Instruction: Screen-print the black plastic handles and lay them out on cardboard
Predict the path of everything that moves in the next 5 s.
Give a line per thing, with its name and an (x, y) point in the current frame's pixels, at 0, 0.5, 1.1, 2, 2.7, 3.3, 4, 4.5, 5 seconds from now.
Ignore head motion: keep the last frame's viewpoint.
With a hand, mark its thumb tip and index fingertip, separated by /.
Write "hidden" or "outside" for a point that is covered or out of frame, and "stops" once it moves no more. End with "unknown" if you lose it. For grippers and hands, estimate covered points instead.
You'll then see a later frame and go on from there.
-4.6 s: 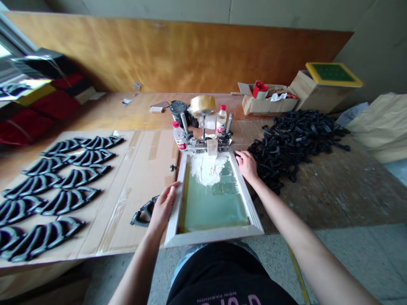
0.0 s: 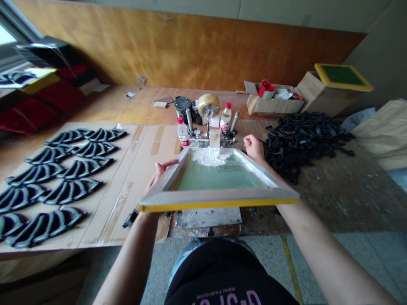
aluminium screen-printing frame: (217, 175) (211, 153) (211, 153) (216, 187) (212, 192) (215, 192) (212, 156) stops
small ink squeegee: (215, 138) (215, 138) (215, 138) (215, 138) (216, 173) (214, 135) stops
black plastic handle: (150, 207) (150, 207) (150, 207) (150, 207) (150, 207) (150, 207) (150, 207) (138, 208) (134, 198)
black plastic handle: (141, 215) (141, 215) (141, 215) (141, 215) (141, 215) (141, 215) (141, 215) (141, 215) (132, 203)
black plastic handle: (129, 221) (129, 221) (129, 221) (129, 221) (129, 221) (129, 221) (129, 221) (129, 221) (119, 207)
black plastic handle: hidden (199, 193) (129, 228) (127, 230) (127, 230) (127, 230) (127, 230) (127, 230) (112, 212)
black plastic handle: hidden (244, 189) (245, 176) hidden hidden hidden (189, 196) (120, 245) (105, 218)
left hand: (160, 163)/(176, 163) (199, 190)/(206, 194) (133, 225)/(142, 234) (169, 176)/(179, 174) (184, 192)/(180, 186) (173, 180)/(178, 178) (186, 197)/(194, 199) (120, 240)/(134, 246) (111, 216)/(117, 223)
right hand: (241, 144)/(238, 140) (209, 192)/(206, 190) (242, 178)/(245, 181) unknown

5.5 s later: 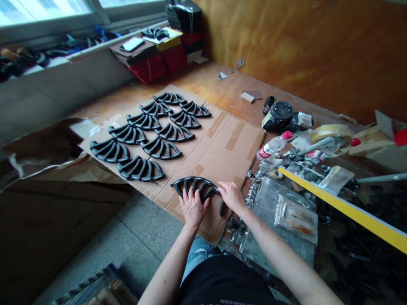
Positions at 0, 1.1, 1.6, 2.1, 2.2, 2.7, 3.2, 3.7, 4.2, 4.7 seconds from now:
aluminium screen-printing frame: (343, 202) (343, 202) (343, 202) (343, 202) (343, 202) (343, 202) (343, 202) (285, 237) (278, 227) (283, 233)
small ink squeegee: (335, 180) (335, 180) (335, 180) (335, 180) (335, 180) (335, 180) (335, 180) (335, 180) (307, 227) (312, 219)
black plastic handle: (210, 190) (231, 116) (230, 120) stops
black plastic handle: (202, 188) (226, 115) stops
black plastic handle: (195, 186) (222, 112) (221, 116) stops
black plastic handle: (187, 186) (217, 110) (217, 114) stops
black plastic handle: (178, 189) (212, 112) stops
black plastic handle: hidden hidden hidden (363, 262) (360, 256) (344, 233) (309, 225) hidden hidden hidden
left hand: (206, 200)/(198, 191) (228, 122)/(223, 117) (222, 148)/(218, 139) (216, 185)/(208, 175) (216, 190)/(206, 182) (240, 201)/(233, 191) (278, 191)/(270, 179) (287, 227)/(273, 210) (267, 220)/(257, 203) (276, 225)/(261, 203)
right hand: (219, 188)/(217, 183) (230, 184)/(226, 176) (229, 183)/(225, 179) (344, 265)/(336, 251) (347, 272)/(337, 254) (346, 230)/(338, 229) (297, 229)/(298, 212) (361, 223)/(362, 211) (310, 230)/(303, 228) (307, 225)/(305, 218)

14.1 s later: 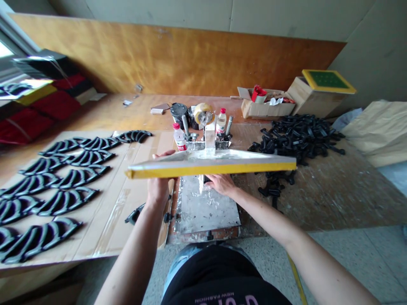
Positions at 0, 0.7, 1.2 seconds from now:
aluminium screen-printing frame: (211, 163) (210, 192) (209, 193)
small ink squeegee: (210, 140) (210, 172) (212, 184)
left hand: (157, 157)/(173, 156) (184, 196)/(182, 190) (183, 195)/(181, 189)
right hand: (210, 183)/(207, 177) (212, 173)/(211, 174) (214, 184)/(209, 184)

